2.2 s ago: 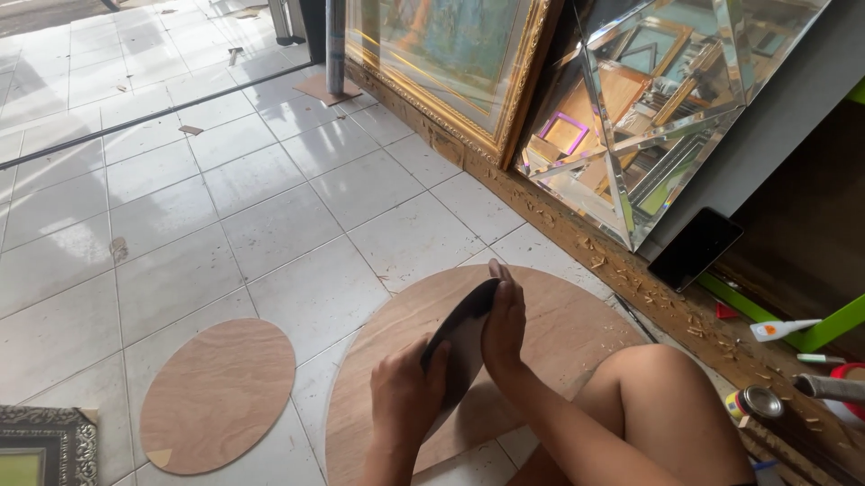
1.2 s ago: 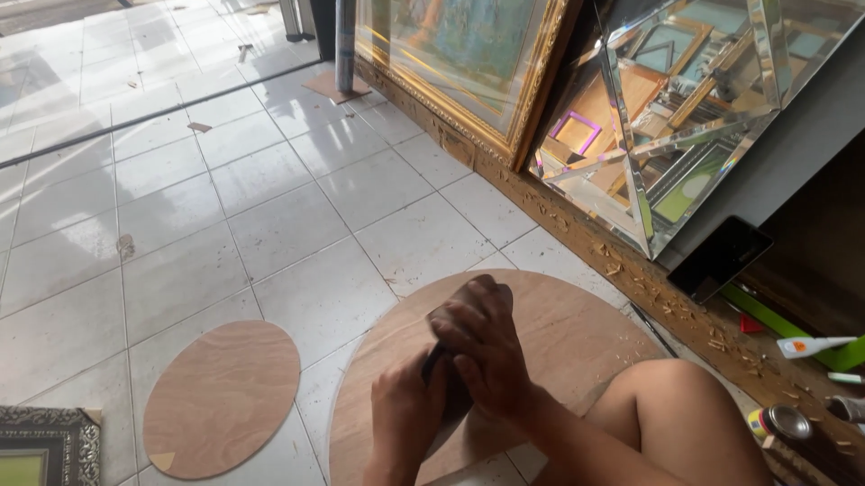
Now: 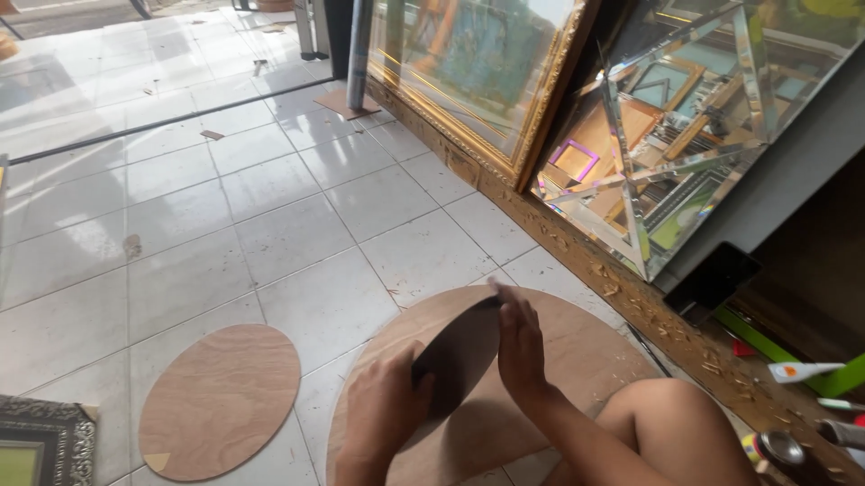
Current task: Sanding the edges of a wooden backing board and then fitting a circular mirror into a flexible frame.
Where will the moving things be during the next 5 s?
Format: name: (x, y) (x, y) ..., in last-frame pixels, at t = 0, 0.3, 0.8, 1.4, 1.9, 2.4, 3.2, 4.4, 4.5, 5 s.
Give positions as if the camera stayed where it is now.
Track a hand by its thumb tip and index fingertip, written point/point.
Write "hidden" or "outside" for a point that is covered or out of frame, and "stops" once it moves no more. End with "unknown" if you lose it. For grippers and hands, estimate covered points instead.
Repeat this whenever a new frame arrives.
round mirror with black back: (454, 364) (448, 367) (450, 359) (459, 355) (462, 348) (464, 348) (463, 353) (452, 348) (446, 357) (445, 366)
maroon sandpaper piece: (501, 292) (478, 298) (483, 286) (497, 286) (501, 282) (498, 283) (497, 285) (473, 275) (468, 286) (463, 286)
left hand: (421, 379)/(422, 375) (433, 362)/(427, 385) (439, 352)/(436, 378) (438, 363)/(442, 369) (439, 359)/(440, 368) (444, 360)/(440, 381) (456, 351)/(453, 371) (433, 339)/(435, 356) (438, 332)/(433, 360) (435, 336)/(435, 351)
right hand: (508, 309)/(494, 286) (465, 332)/(452, 309) (495, 306)/(479, 280) (506, 306)/(491, 280) (517, 293)/(494, 276) (516, 301)/(492, 277) (474, 315)/(466, 316) (483, 297)/(467, 270) (451, 316)/(435, 286) (443, 334)/(425, 312)

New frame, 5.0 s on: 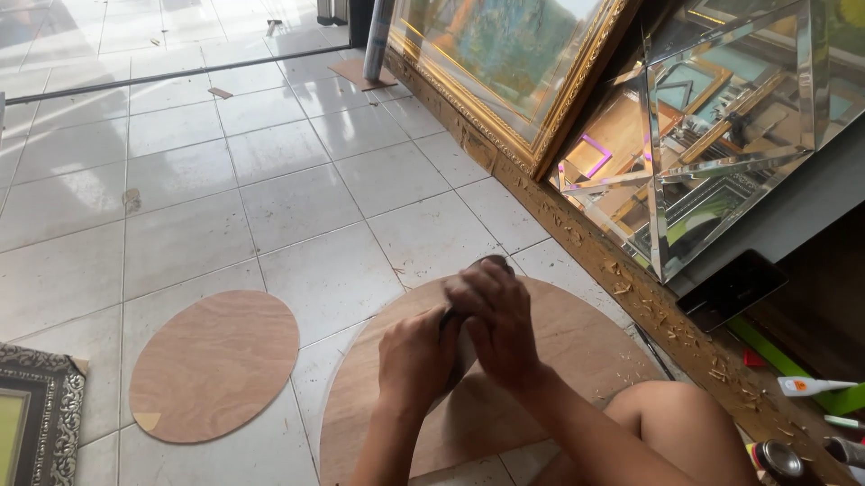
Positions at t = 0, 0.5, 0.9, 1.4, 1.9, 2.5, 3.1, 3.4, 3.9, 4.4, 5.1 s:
round mirror with black back: (461, 348) (473, 325) (465, 329) (465, 338) (452, 341) (453, 352) (467, 339) (459, 355) (454, 348) (456, 351) (445, 344)
maroon sandpaper piece: (489, 269) (508, 261) (508, 262) (511, 268) (494, 271) (492, 268) (504, 267) (497, 271) (499, 266) (504, 266) (508, 264)
left hand: (454, 317)/(451, 333) (455, 321)/(454, 337) (445, 323)/(442, 340) (443, 329)/(440, 338) (421, 345)/(418, 346) (443, 325)/(439, 343) (452, 329)/(447, 350) (460, 337)/(449, 359) (440, 329)/(439, 346) (445, 331)/(441, 344) (425, 344)/(431, 328)
right hand: (465, 316)/(447, 292) (519, 277)/(502, 254) (516, 281)/(500, 257) (521, 282)/(506, 264) (502, 291)/(484, 266) (482, 306)/(461, 267) (510, 288)/(494, 264) (473, 332)/(446, 300) (486, 299)/(467, 276) (478, 299)/(470, 266) (475, 301)/(464, 267)

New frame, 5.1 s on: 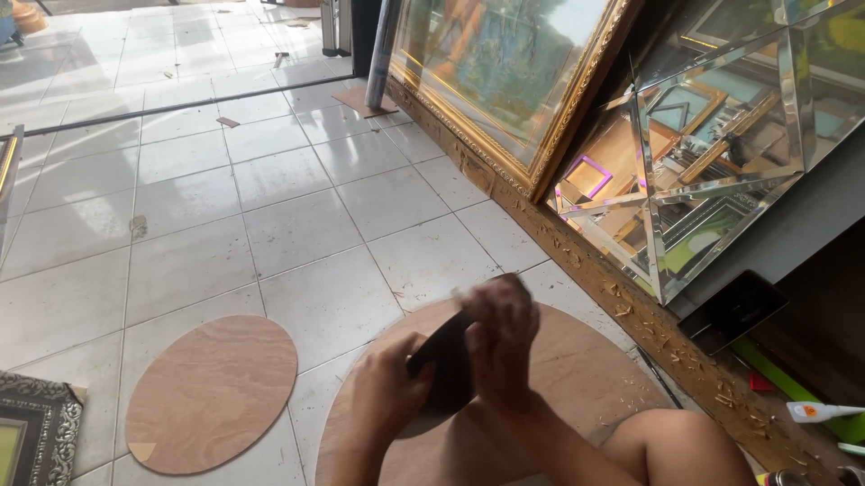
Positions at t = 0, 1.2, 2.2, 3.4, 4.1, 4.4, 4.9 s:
maroon sandpaper piece: (503, 288) (498, 286) (479, 293) (467, 285) (481, 293) (494, 299) (499, 295)
left hand: (423, 368)/(429, 352) (425, 341)/(429, 331) (443, 348)/(433, 376) (418, 353)/(418, 357) (432, 355)/(432, 375) (436, 353)/(436, 370) (432, 356)/(434, 362)
right hand: (470, 325)/(460, 291) (507, 300)/(494, 280) (448, 347)/(438, 323) (437, 342)/(418, 307) (458, 334)/(434, 304) (475, 326)/(455, 299) (480, 326)/(463, 297)

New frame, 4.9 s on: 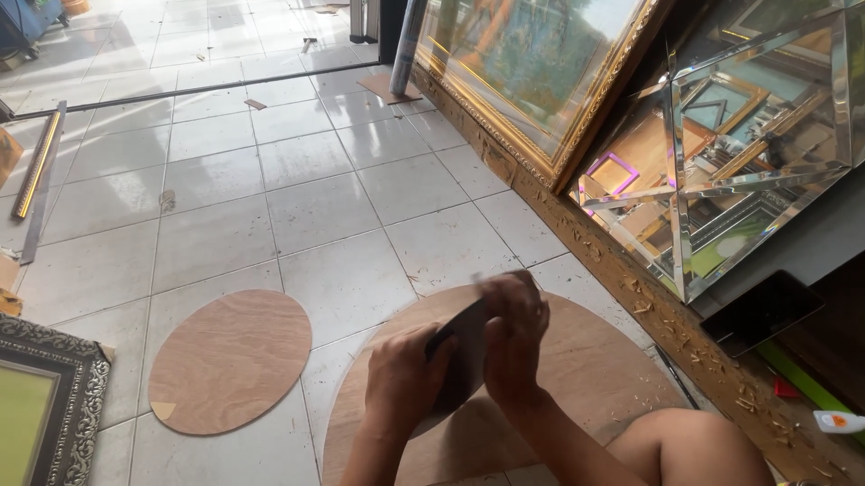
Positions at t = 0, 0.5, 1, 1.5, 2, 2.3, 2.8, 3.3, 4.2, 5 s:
round mirror with black back: (459, 359) (447, 360) (470, 348) (445, 335) (453, 297) (453, 309) (462, 330) (423, 340) (512, 354) (447, 336)
maroon sandpaper piece: (515, 282) (550, 366) (634, 381) stops
left hand: (445, 342)/(446, 348) (425, 331)/(420, 317) (380, 330)/(406, 329) (347, 320)/(373, 324) (449, 315)/(440, 293) (400, 331)/(425, 318) (386, 319)/(394, 328) (530, 367)/(513, 316) (410, 322)/(452, 326) (412, 332)/(417, 329)
right hand: (494, 313)/(478, 285) (563, 330)/(563, 361) (430, 375)/(419, 326) (521, 299)/(497, 310) (463, 352)/(454, 324) (458, 390)/(432, 329) (548, 306)/(537, 305) (529, 316)/(488, 316) (436, 377)/(419, 311) (492, 251)/(497, 224)

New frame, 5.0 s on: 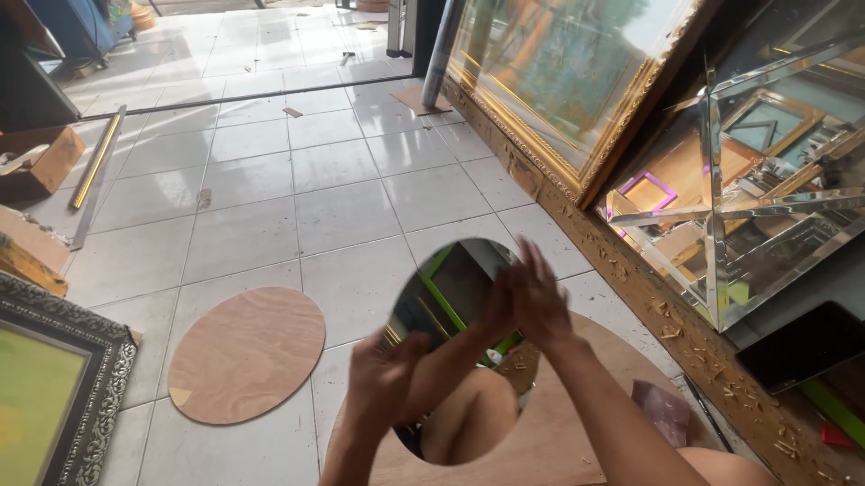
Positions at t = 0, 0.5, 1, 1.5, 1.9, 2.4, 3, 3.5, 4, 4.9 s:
round mirror with black back: (459, 351) (438, 337) (479, 350) (527, 290) (582, 262) (546, 290) (495, 335) (460, 381) stops
left hand: (423, 344)/(429, 342) (355, 319)/(390, 323) (404, 351)/(396, 347) (401, 338)/(404, 326) (342, 355)/(364, 331) (339, 354)/(366, 327) (381, 350)/(398, 349) (388, 394)/(379, 387) (387, 393)/(377, 388) (396, 399)/(370, 379)
right hand: (512, 267)/(520, 240) (515, 301)/(522, 275) (558, 336)/(554, 328) (609, 314)/(608, 315) (665, 311)/(657, 330) (631, 320)/(621, 333) (571, 336)/(578, 334) (524, 364)/(523, 350) (527, 366)/(526, 349) (528, 357)/(537, 334)

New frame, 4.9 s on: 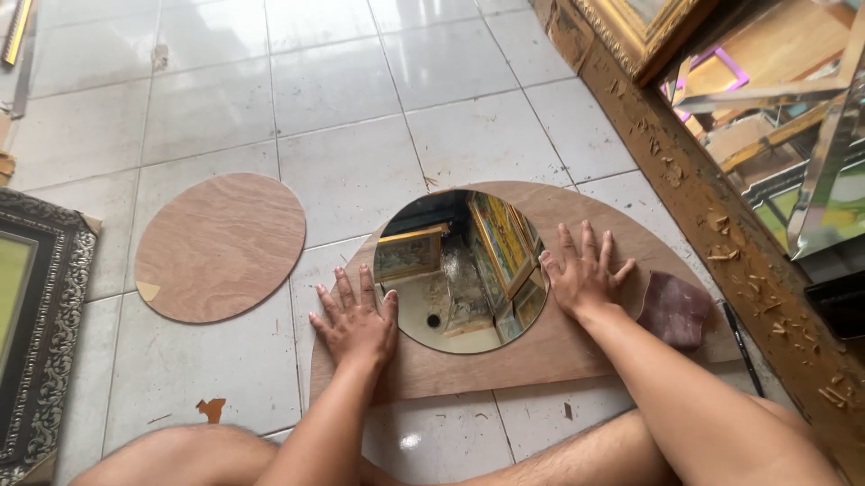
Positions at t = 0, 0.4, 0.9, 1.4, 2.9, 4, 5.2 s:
flexible wooden ring frame: hidden hidden hidden hidden outside (697, 340) (466, 276)
left hand: (392, 294)/(365, 271) (208, 481)/(224, 461) (279, 432)/(214, 436) (475, 483)/outside outside (618, 368)/(619, 360) (396, 282)/(411, 244)
right hand: (546, 256)/(560, 230) (663, 349)/(663, 325) (734, 407)/(732, 383) outside/(811, 461) outside (733, 443)/(702, 405) (537, 272)/(529, 241)

